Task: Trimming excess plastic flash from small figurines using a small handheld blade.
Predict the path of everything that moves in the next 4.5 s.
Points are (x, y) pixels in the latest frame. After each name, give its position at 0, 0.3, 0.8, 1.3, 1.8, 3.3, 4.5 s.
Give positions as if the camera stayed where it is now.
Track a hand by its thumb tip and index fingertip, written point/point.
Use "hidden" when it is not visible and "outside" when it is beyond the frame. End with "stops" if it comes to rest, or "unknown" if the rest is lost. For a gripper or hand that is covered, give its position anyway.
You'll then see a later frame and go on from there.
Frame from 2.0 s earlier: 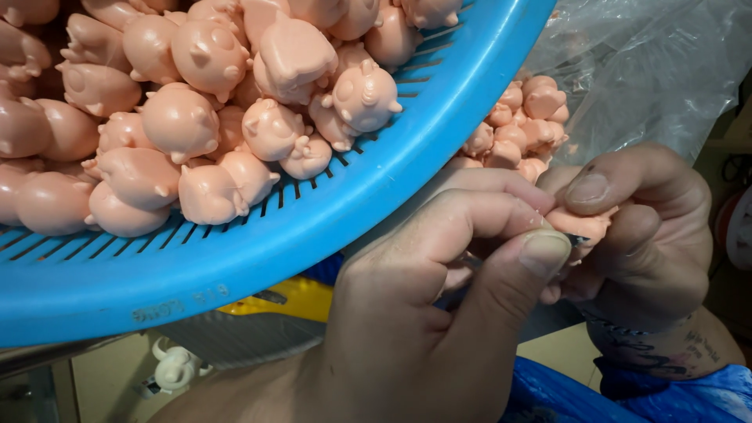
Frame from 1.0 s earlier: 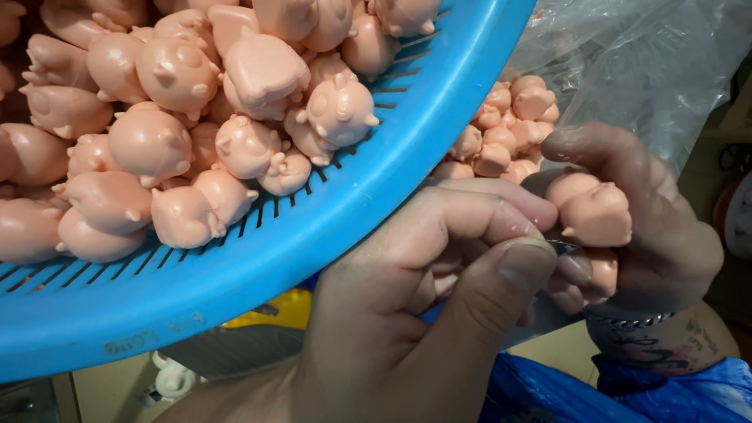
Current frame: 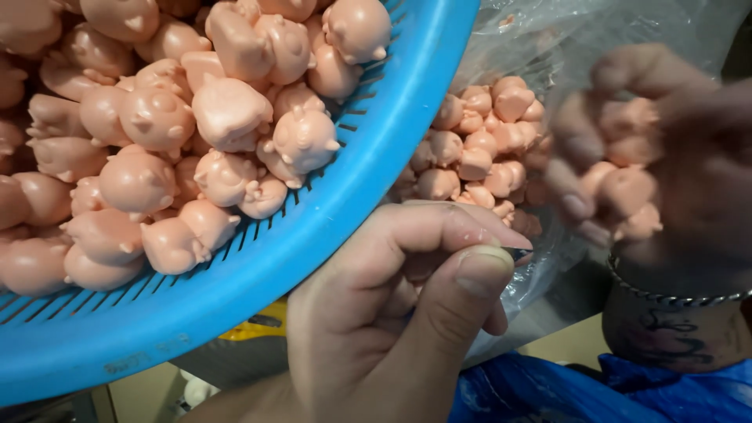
small craft blade: (517, 253) (534, 262) (555, 270) (578, 280) (605, 291) (560, 246) (618, 260)
pink plastic figurine: (630, 129) (685, 115) (659, 119) (631, 153) (587, 206) (576, 206) (588, 200)
pink plastic figurine: (623, 200) (691, 212) hidden hidden hidden (607, 263) hidden
clear plastic bag of figurines: (517, 141) (517, 141) (517, 141) (502, 124) (534, 130) stops
left hand: (483, 269)/(487, 250) (502, 277)/(503, 251) (590, 366)/(588, 340) (517, 371)/(491, 357) (573, 303)/(567, 277) (537, 271)/(531, 244) (603, 275)/(608, 262)
right hand: (622, 103)/(604, 125) outside/(633, 97) (596, 123)/(616, 125) (654, 180)/(614, 191) (638, 205)/(558, 169) (634, 210)/(564, 151) (638, 214)/(596, 208)

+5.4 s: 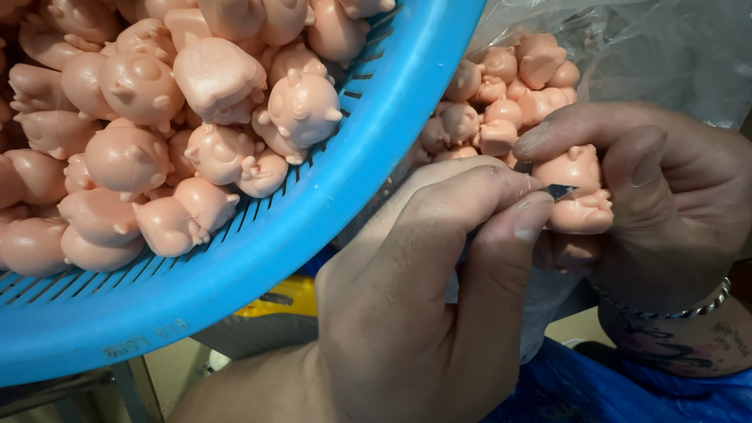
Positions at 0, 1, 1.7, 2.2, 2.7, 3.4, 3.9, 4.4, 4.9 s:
small craft blade: (558, 190) (556, 185) (553, 201) (549, 209) (545, 200) (578, 234) (561, 213) (540, 211) (563, 233)
pink plastic figurine: (575, 190) (574, 184) (570, 193) (565, 197) (579, 195) (592, 188) (595, 183) (577, 182) (587, 182)
pink plastic figurine: (576, 250) (576, 248) (575, 252) (579, 256) (593, 256) (609, 261) hidden hidden hidden
left hand: (520, 239)/(511, 206) (519, 233)/(521, 199) (520, 228)/(533, 192) (515, 227)/(533, 187) (520, 232)/(513, 204) (514, 240)/(497, 203) (527, 247)/(524, 220) (516, 235)/(507, 214) (543, 250)/(540, 243)
right hand: (645, 154)/(545, 148) (650, 138)/(542, 144) (641, 144)/(533, 152) (615, 143)/(524, 167) (631, 135)/(527, 166) (679, 190)/(575, 126) (657, 206)/(617, 113) (629, 214)/(598, 117) (634, 218)/(600, 118)

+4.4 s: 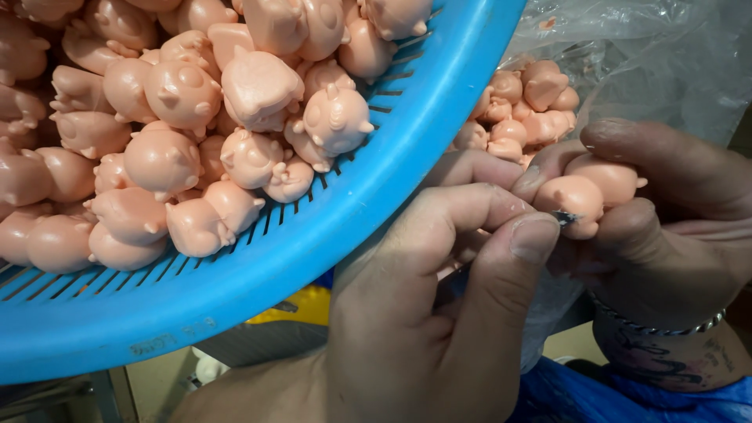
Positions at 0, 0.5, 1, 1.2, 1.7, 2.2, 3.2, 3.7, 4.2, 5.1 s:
small craft blade: (563, 217) (585, 237) (561, 213) (558, 218) (558, 214) (560, 214) (569, 215) hidden hidden (575, 232)
pink plastic figurine: (585, 195) (596, 195) (582, 191) (579, 194) (580, 187) (579, 186) (585, 185) (618, 188) (627, 188) (607, 176)
pink plastic figurine: hidden hidden hidden hidden hidden hidden hidden (615, 242) (637, 248) hidden
left hand: (542, 238)/(530, 220) (566, 253)/(562, 247) (534, 233)/(528, 215) (537, 232)/(529, 213) (545, 236)/(540, 227) (540, 232)/(539, 221) (544, 233)/(553, 228) (560, 261)/(552, 238) (640, 337)/(633, 331) (546, 259)/(541, 217)
right hand: (634, 226)/(606, 135) (639, 229)/(608, 137) (622, 223)/(599, 133) (615, 223)/(593, 139) (615, 210)/(594, 133) (612, 202)/(589, 131) (628, 204)/(592, 133) (703, 196)/(617, 139) (724, 186)/(616, 138) (609, 238)/(611, 180)

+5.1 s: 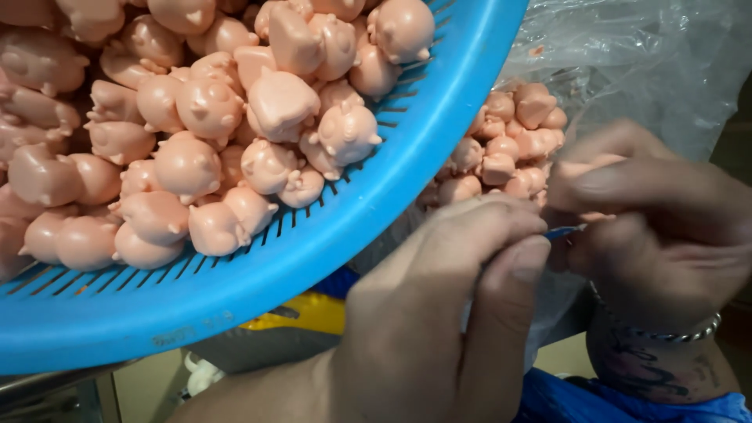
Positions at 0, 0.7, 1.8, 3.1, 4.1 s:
small craft blade: (562, 233) (575, 241) (600, 263) (543, 243) (536, 241)
pink plastic figurine: (591, 186) (599, 226) (607, 225) (574, 214) (574, 209)
left hand: (537, 257)/(533, 219) (556, 267)/(565, 238) (582, 274)/(576, 242) (505, 265)/(505, 249) (505, 268)/(504, 241)
right hand: (594, 243)/(594, 190) (608, 270)/(602, 185) (615, 235)/(581, 201) (591, 251)/(590, 174) (610, 235)/(569, 171)

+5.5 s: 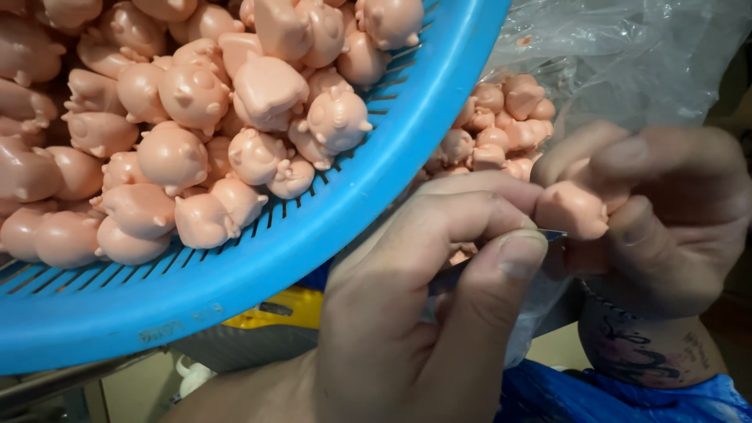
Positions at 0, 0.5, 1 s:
pink plastic figurine: (580, 203) (585, 190) (589, 166)
pink plastic figurine: (584, 255) (594, 247) (604, 240)
right hand: (624, 221)/(615, 149) (585, 251)/(602, 153) (635, 208)/(622, 111)

